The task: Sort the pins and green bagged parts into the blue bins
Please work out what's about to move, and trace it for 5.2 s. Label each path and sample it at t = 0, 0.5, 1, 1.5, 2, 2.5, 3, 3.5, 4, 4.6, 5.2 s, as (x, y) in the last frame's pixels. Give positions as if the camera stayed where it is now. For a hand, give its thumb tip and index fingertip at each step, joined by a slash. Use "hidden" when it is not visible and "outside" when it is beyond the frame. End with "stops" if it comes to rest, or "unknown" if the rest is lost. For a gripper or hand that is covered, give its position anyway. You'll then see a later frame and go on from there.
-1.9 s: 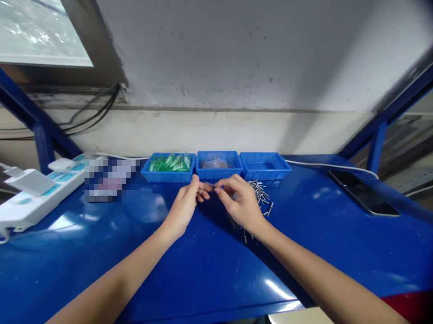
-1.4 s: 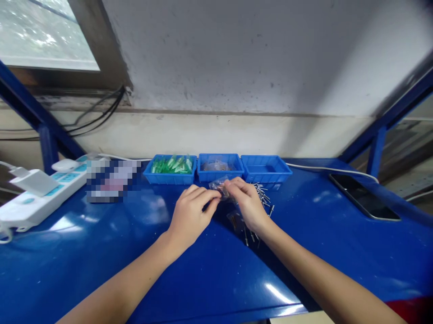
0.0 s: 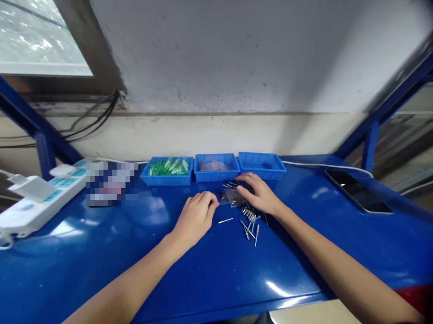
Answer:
small clear plastic bag: (231, 195) (209, 195) (216, 199) (214, 205) (212, 208) (213, 204) (210, 209) stops
silver metal pin: hidden hidden hidden hidden hidden hidden (286, 249) (276, 252) hidden hidden hidden
silver metal pin: hidden hidden hidden hidden hidden hidden hidden hidden hidden (225, 195) (263, 162)
left hand: (214, 203)/(216, 206) (202, 189)/(201, 188) (210, 199)/(212, 201) (208, 190)/(213, 199) (209, 197)/(209, 199) (205, 187)/(209, 199) (217, 179)/(217, 169) (280, 279)/(275, 259) (223, 204)/(223, 210) (218, 196)/(218, 200) (219, 220)/(215, 223)
right hand: (237, 191)/(233, 183) (214, 199)/(213, 196) (230, 186)/(224, 192) (223, 195)/(216, 191) (221, 201)/(213, 198) (222, 201)/(209, 198) (243, 184)/(238, 180) (234, 181)/(230, 186) (232, 195)/(227, 193) (232, 196)/(230, 199) (264, 167)/(266, 160)

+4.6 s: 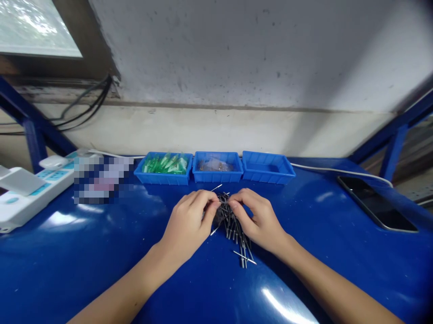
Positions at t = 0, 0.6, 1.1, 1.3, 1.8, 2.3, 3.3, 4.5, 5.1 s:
silver metal pin: (225, 202) (271, 165) hidden hidden hidden hidden hidden hidden hidden
silver metal pin: hidden hidden hidden (220, 212) (222, 208) (221, 207) (266, 169) hidden hidden
silver metal pin: hidden hidden hidden hidden hidden hidden hidden (223, 207) (242, 191)
left hand: (216, 203)/(216, 207) (216, 228)/(212, 232) (212, 211)/(215, 219) (212, 207)/(216, 213) (212, 203)/(212, 208) (214, 202)/(211, 212) (223, 226)/(217, 223) (213, 203)/(213, 213) (222, 217)/(226, 215)
right hand: (233, 204)/(229, 207) (271, 171)/(274, 163) (225, 215)/(222, 216) (224, 216)/(223, 217) (225, 212)/(223, 205) (228, 210)/(227, 212) (268, 173)/(274, 162) (227, 213)/(225, 208) (253, 194)/(250, 193)

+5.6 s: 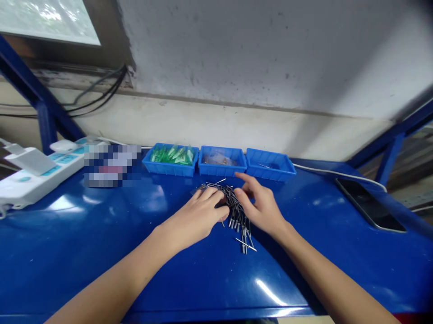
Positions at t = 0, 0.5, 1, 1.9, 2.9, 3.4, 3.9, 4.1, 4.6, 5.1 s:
silver metal pin: hidden hidden (228, 201) (228, 198) (227, 197) (226, 194) (274, 162) hidden hidden hidden
left hand: (219, 215)/(221, 219) (221, 200)/(224, 206) (225, 196)/(222, 199) (221, 196)/(221, 204) (219, 195)/(218, 205) (217, 192)/(216, 201) (224, 203)/(231, 202) (218, 204)/(223, 205) (217, 188)/(220, 185) (223, 194)/(223, 193)
right hand: (238, 190)/(236, 174) (233, 203)/(228, 193) (232, 203)/(226, 203) (235, 199)/(233, 199) (236, 197)/(231, 198) (232, 201)/(230, 196) (271, 165)/(280, 155) (248, 182)/(253, 165) (230, 201)/(227, 191) (235, 197)/(234, 202)

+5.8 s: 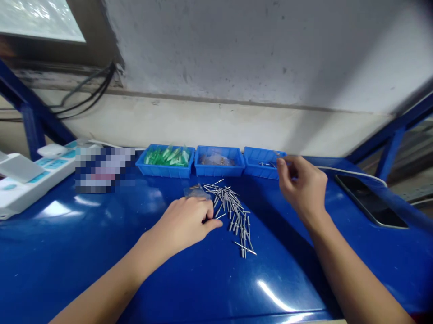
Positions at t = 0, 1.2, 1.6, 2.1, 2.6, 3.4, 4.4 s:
silver metal pin: (221, 216) (223, 198) (226, 198) hidden hidden hidden hidden
silver metal pin: hidden hidden hidden (222, 208) (226, 198) (264, 158) hidden
left hand: (221, 219)/(210, 221) (215, 196)/(214, 203) (219, 198)/(217, 208) (212, 207)/(211, 209) (218, 199)/(217, 202) (218, 203)/(213, 202) (217, 195)/(219, 196)
right hand: (276, 166)/(277, 168) (231, 201)/(228, 198) (235, 201)/(231, 202) (242, 187)/(244, 184) (233, 200)/(231, 202) (267, 168)/(269, 164) (232, 202)/(227, 204)

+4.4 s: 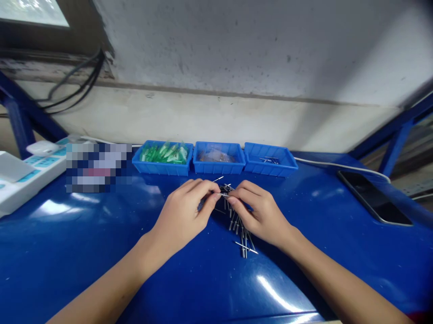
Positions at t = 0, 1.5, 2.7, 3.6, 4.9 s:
silver metal pin: hidden hidden (208, 189) (218, 203) hidden
left hand: (217, 194)/(218, 195) (209, 194)/(210, 195) (202, 187)/(203, 190) (207, 200)/(212, 199) (210, 199)/(214, 195)
right hand: (232, 201)/(227, 202) (228, 204)/(222, 201) (262, 167)/(264, 162) (228, 208)/(223, 205) (223, 208)/(220, 202)

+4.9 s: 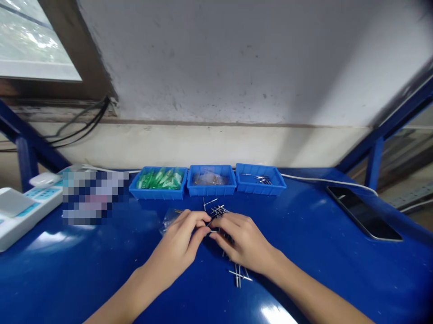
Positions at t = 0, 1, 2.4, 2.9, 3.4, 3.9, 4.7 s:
silver metal pin: hidden hidden (208, 233) (213, 229) (214, 229) (285, 177) hidden
left hand: (202, 226)/(206, 221) (204, 228)/(204, 243) (202, 230)/(203, 237) (207, 232)/(209, 230) (205, 228)/(209, 232) (205, 233)/(207, 232) (203, 228)/(206, 227)
right hand: (214, 235)/(211, 229) (217, 236)/(214, 234) (214, 239)/(211, 235) (219, 228)/(220, 231) (224, 233)/(218, 232) (283, 178)/(289, 171) (221, 228)/(218, 230)

